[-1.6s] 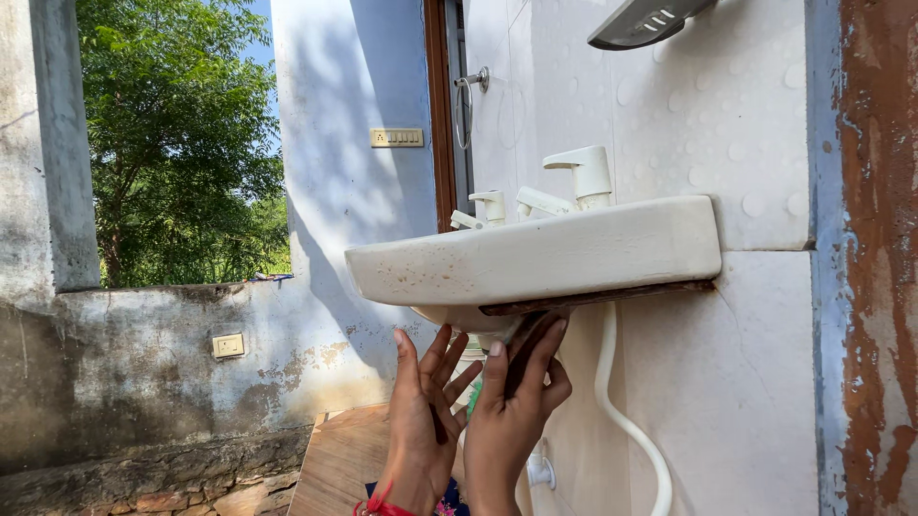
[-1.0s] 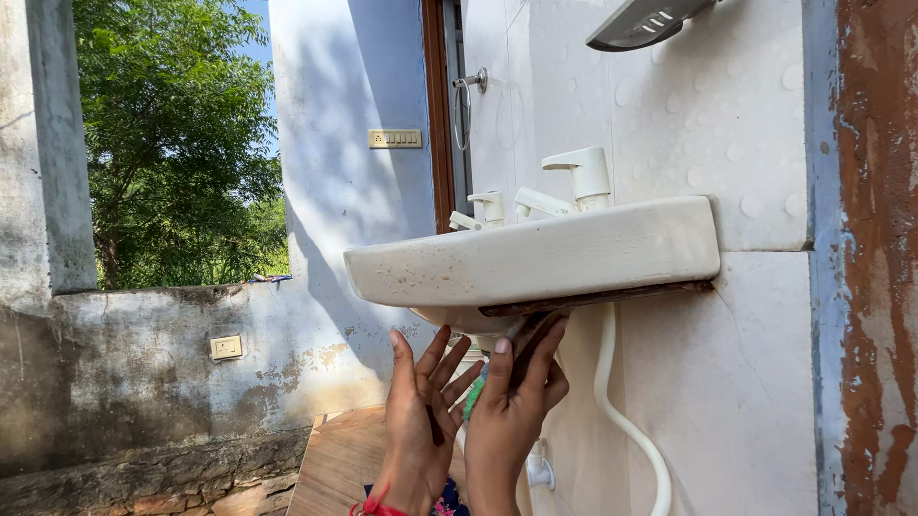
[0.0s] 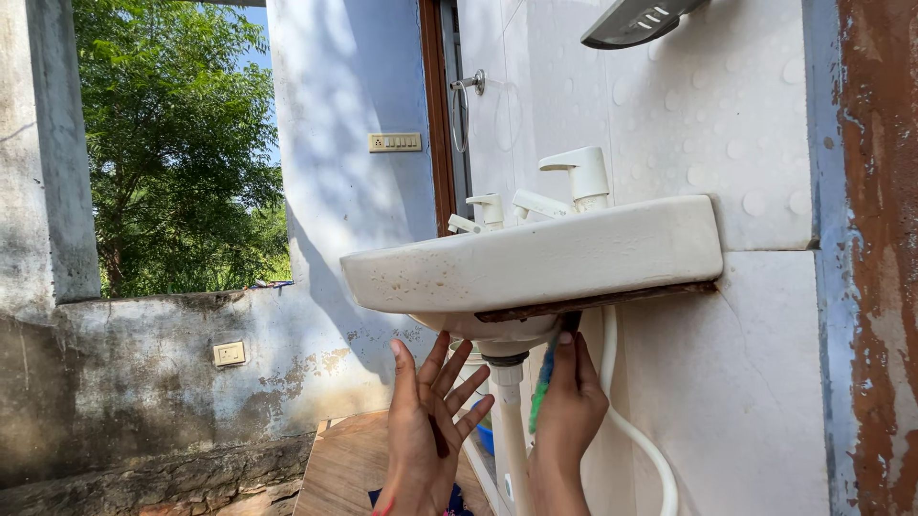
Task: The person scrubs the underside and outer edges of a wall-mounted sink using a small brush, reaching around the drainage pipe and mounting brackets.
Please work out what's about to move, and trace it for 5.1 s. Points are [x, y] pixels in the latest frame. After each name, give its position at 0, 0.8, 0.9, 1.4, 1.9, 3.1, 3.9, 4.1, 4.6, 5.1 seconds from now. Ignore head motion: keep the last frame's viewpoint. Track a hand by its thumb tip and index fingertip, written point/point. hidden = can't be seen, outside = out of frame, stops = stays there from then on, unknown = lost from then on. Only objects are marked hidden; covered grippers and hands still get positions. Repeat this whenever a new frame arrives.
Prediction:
wooden scrub brush with green and blue bristles: [549, 370] [558, 354] [557, 355] [563, 344] [557, 339] [566, 323] [574, 331] [574, 332] [572, 341] [562, 356]
left hand: [393, 340]/[445, 339] [392, 340]/[447, 338] [394, 339]/[449, 336] [395, 341]/[447, 337] [388, 339]/[447, 337] [414, 332]/[435, 333] [412, 337]/[440, 324] stops
right hand: [567, 339]/[567, 331] [571, 303]/[568, 296] [572, 303]/[566, 297] [573, 310]/[577, 317] [559, 321]/[562, 315] [573, 310]/[562, 300] [549, 345]/[576, 317] [549, 350]/[578, 313] [540, 360]/[575, 323] [533, 378]/[569, 345]

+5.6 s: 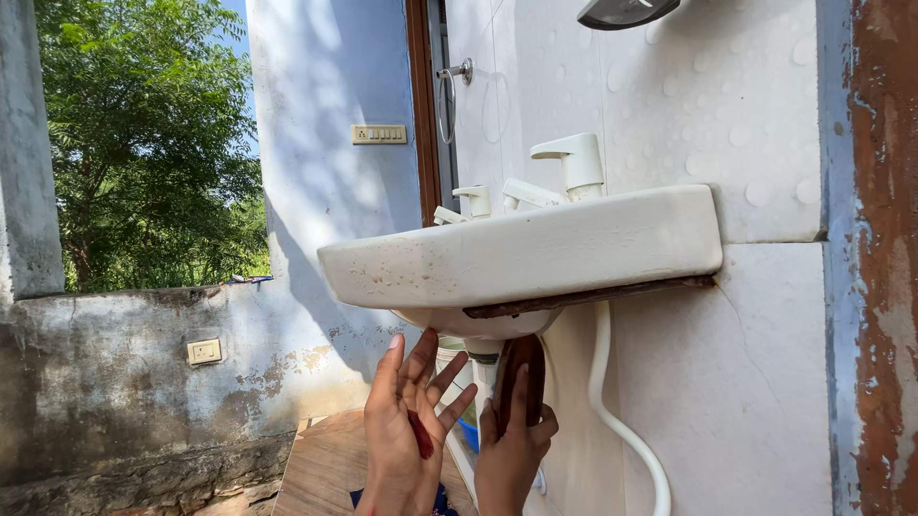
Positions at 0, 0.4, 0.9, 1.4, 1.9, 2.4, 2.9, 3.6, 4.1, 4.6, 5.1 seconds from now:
wooden scrub brush with green and blue bristles: [519, 384] [530, 373] [548, 361] [510, 386] [495, 396] [497, 394] [514, 400] [502, 402] [510, 401] [509, 400] [525, 381]
left hand: [393, 336]/[427, 338] [392, 339]/[432, 362] [395, 335]/[427, 332] [389, 339]/[429, 333] [385, 339]/[421, 335] [389, 341]/[430, 336] [387, 343]/[426, 335] [389, 353]/[423, 340] [384, 356]/[423, 339] [379, 356]/[422, 336] [372, 349]/[416, 336]
right hand: [488, 407]/[526, 371] [497, 391]/[539, 358] [517, 381]/[558, 351] [480, 413]/[523, 369] [456, 406]/[509, 374] [477, 399]/[515, 370] [504, 395]/[525, 374] [477, 412]/[519, 390] [492, 402]/[519, 381] [507, 385]/[514, 379] [499, 387]/[543, 367]

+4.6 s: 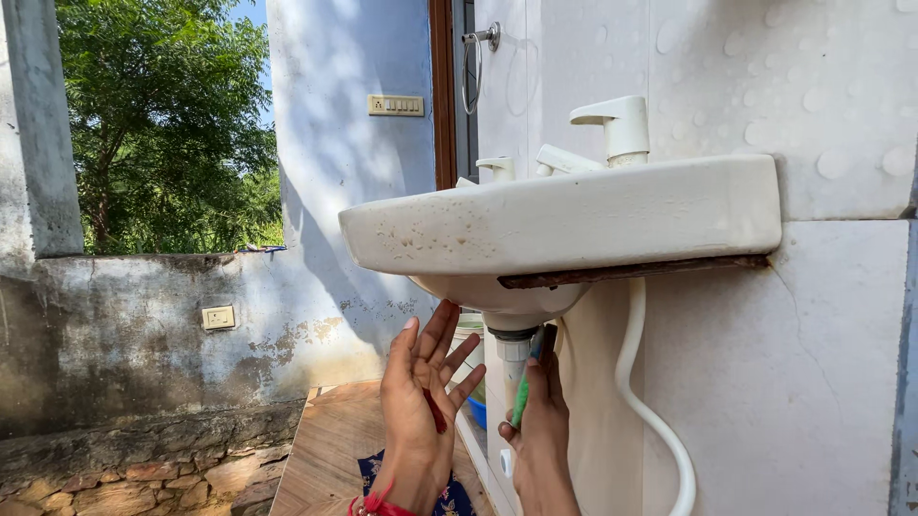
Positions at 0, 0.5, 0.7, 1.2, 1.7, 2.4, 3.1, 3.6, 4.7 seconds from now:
wooden scrub brush with green and blue bristles: [534, 378] [552, 360] [553, 351] [540, 368] [497, 373] [463, 372] [510, 348] [530, 357] [406, 312]
left hand: [408, 325]/[450, 307] [400, 317]/[443, 307] [401, 317]/[442, 309] [397, 316]/[442, 306] [436, 350]/[453, 346] [479, 366]/[477, 361] [452, 316]/[526, 332] [478, 319]/[547, 338] [344, 287]/[418, 281]
right hand: [533, 363]/[538, 357] [525, 364]/[570, 346] [516, 358]/[565, 338] [502, 385]/[549, 351] [469, 410]/[500, 351] [482, 420]/[485, 368] [594, 361]/[591, 319] [618, 358]/[608, 324] [604, 322]/[564, 322]

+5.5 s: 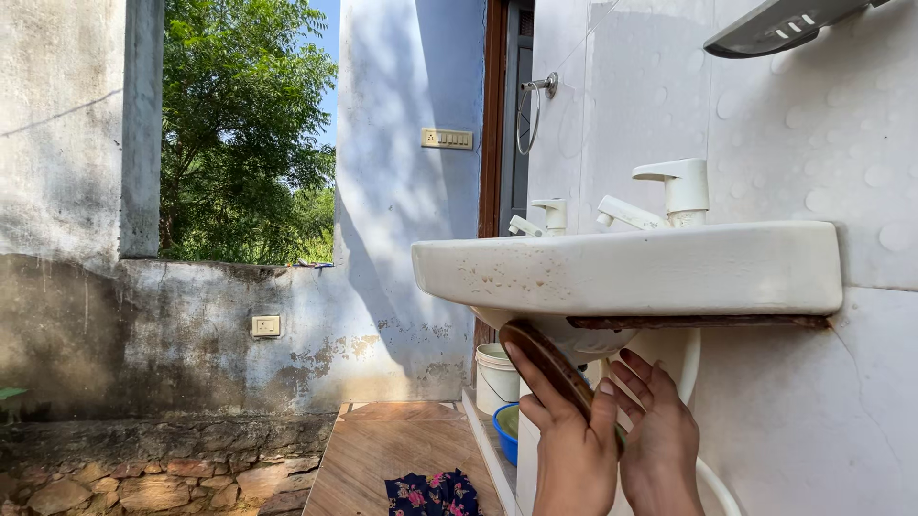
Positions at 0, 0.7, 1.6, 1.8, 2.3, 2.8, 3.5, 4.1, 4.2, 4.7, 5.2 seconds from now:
wooden scrub brush with green and blue bristles: [559, 381] [530, 374] [525, 374] [555, 381] [561, 394] [507, 365] [511, 371] [505, 362] [540, 373] [482, 353] [541, 376]
left hand: [599, 395]/[503, 365] [580, 391]/[486, 338] [576, 398]/[498, 336] [584, 429]/[554, 349] [598, 441]/[554, 354] [551, 397]/[480, 332] [562, 398]/[475, 330] [557, 387]/[465, 324] [587, 410]/[510, 333] [528, 379]/[440, 322] [591, 404]/[503, 339]
right hand: [661, 365]/[625, 357] [667, 367]/[632, 358] [670, 365]/[645, 353] [666, 364]/[640, 354] [669, 365]/[640, 350] [671, 365]/[640, 352] [668, 364]/[637, 351] [670, 365]/[640, 354] [666, 363]/[637, 353] [671, 365]/[643, 353] [645, 367]/[621, 358]

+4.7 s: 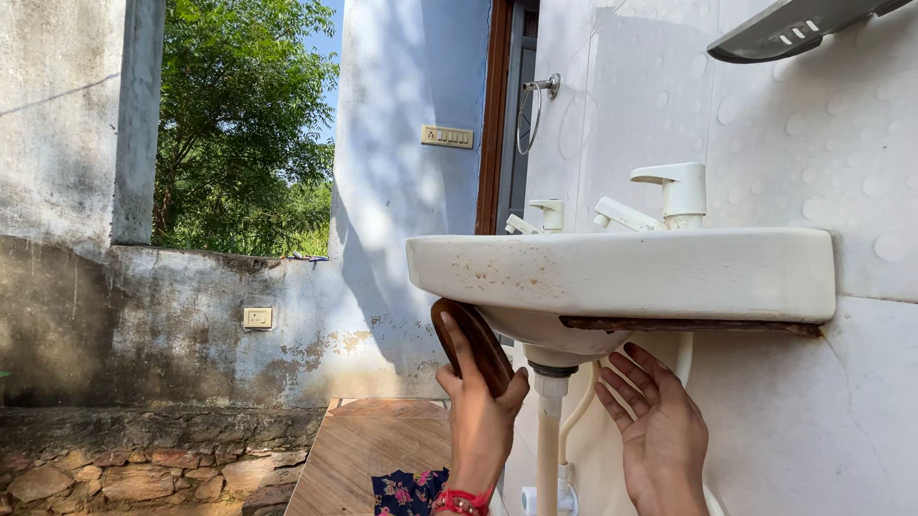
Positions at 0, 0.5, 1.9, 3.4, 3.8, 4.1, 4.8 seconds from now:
wooden scrub brush with green and blue bristles: [473, 350] [533, 375] [510, 373] [520, 368] [495, 355] [502, 365] [462, 344]
left hand: [520, 378]/[433, 318] [582, 405]/[495, 337] [469, 364]/[477, 348] [465, 342]/[482, 345] [458, 339]/[471, 330] [448, 343]/[470, 338] [413, 316]/[444, 314]
right hand: [663, 368]/[635, 355] [637, 369]/[613, 360] [539, 376]/[523, 377] [546, 362]/[529, 349] [515, 352]/[505, 337] [522, 364]/[517, 349] [478, 358]/[466, 340]

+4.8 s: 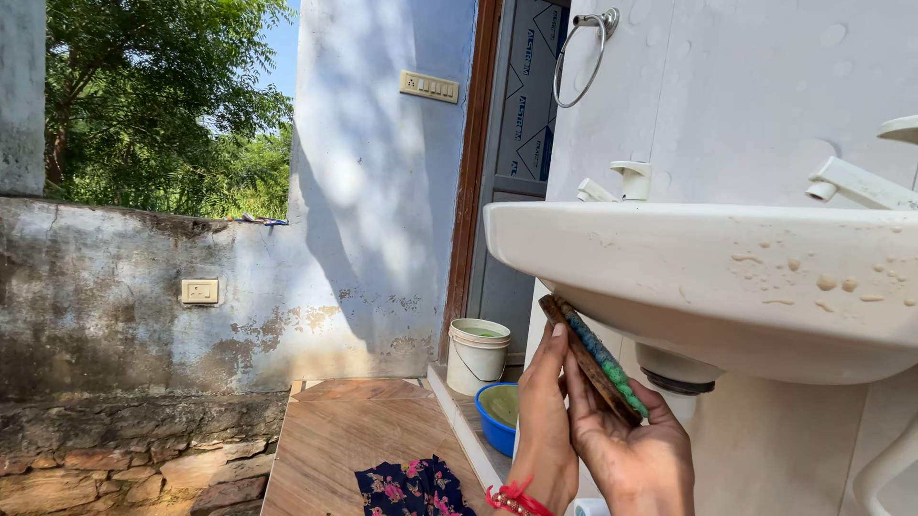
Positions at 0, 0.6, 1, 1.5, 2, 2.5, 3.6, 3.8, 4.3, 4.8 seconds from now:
wooden scrub brush with green and blue bristles: [595, 360] [580, 345] [546, 319] [566, 344] [580, 343] [582, 348] [576, 332] [569, 338] [569, 328] [548, 308]
left hand: [554, 328]/[581, 320] [498, 318]/[561, 330] [455, 328]/[513, 328] [411, 334]/[464, 344] [406, 336]/[462, 339] [395, 311]/[448, 326] [401, 328]/[458, 337] [396, 328]/[452, 334] [388, 332]/[444, 335] [382, 331]/[438, 331]
right hand: [634, 385]/[592, 353] [610, 358]/[571, 337] [570, 334]/[538, 302] [590, 361]/[561, 335] [585, 352]/[579, 333] [590, 358]/[581, 340] [577, 338]/[578, 317] [567, 348]/[572, 332] [567, 335]/[573, 312] [546, 327]/[545, 306]

